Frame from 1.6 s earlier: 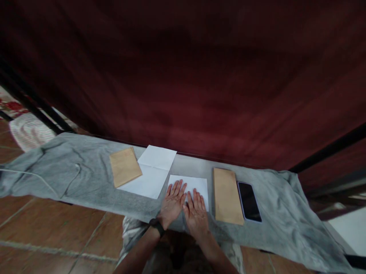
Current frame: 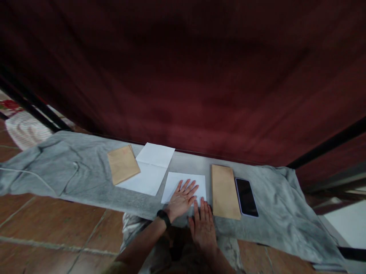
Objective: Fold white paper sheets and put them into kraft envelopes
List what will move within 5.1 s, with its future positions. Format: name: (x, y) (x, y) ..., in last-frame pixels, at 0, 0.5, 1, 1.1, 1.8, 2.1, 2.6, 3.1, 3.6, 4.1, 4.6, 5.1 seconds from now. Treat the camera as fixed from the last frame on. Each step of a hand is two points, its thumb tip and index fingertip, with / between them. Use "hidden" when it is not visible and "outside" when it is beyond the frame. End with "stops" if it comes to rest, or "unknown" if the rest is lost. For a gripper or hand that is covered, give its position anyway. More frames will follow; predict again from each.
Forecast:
folded white paper sheet: (185, 190) (185, 190) (185, 190) (185, 190) (184, 184) (192, 178) (187, 193) stops
left hand: (195, 198)/(199, 188) (188, 218)/(195, 205) (176, 200)/(173, 187) (173, 200)/(169, 187) (175, 190)/(175, 187) (169, 186)/(169, 183) (170, 196)/(168, 177) (170, 195)/(169, 176) (187, 191)/(186, 180) (183, 193)/(180, 180) (178, 200)/(182, 188) (175, 204)/(174, 190)
right hand: (191, 218)/(195, 203) (194, 215)/(195, 202) (189, 190)/(193, 180) (189, 190)/(194, 180) (182, 202)/(186, 185) (200, 185)/(193, 179) (187, 215)/(183, 216) (187, 192)/(187, 183) (191, 191)/(191, 180) (190, 191)/(193, 180) (181, 192)/(182, 182) (189, 198)/(194, 186)

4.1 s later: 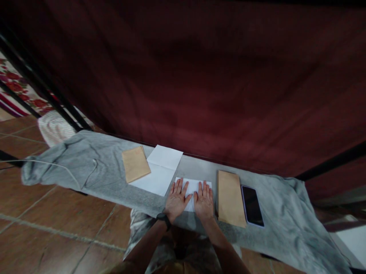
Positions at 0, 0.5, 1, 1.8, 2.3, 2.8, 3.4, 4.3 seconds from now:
left hand: (190, 196)/(188, 183) (185, 202)/(190, 191) (183, 205)/(182, 192) (183, 211)/(181, 196) (191, 224)/(187, 205) (188, 229)/(183, 207) (191, 229)/(186, 206) (188, 195)/(191, 183)
right hand: (197, 194)/(200, 184) (188, 195)/(190, 185) (196, 201)/(201, 190) (197, 211)/(200, 197) (195, 221)/(201, 205) (199, 227)/(204, 209) (193, 217)/(197, 201) (192, 194)/(193, 184)

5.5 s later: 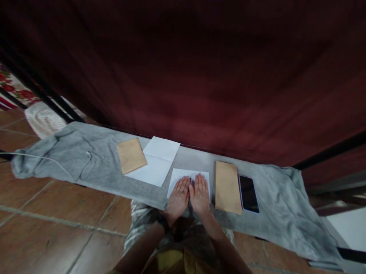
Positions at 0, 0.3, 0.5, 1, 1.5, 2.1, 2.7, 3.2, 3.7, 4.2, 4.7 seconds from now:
folded white paper sheet: (189, 186) (189, 186) (189, 186) (189, 186) (189, 186) (189, 186) (189, 186) (189, 185) (190, 182) (196, 178) (192, 184)
left hand: (187, 193)/(190, 180) (187, 197)/(191, 184) (185, 195)/(185, 183) (183, 199)/(182, 184) (187, 191)/(188, 180) (187, 183)/(190, 173) (181, 182)/(178, 172) (174, 180)/(174, 175) (180, 175)/(179, 176) (182, 186)/(181, 177) (175, 188)/(174, 172)
right hand: (191, 187)/(196, 177) (189, 193)/(191, 181) (191, 193)/(195, 181) (196, 196)/(203, 184) (191, 193)/(194, 182) (189, 182)/(190, 173) (193, 182)/(200, 171) (193, 181)/(200, 172) (182, 194)/(186, 177) (201, 182)/(199, 180) (199, 197)/(193, 197)

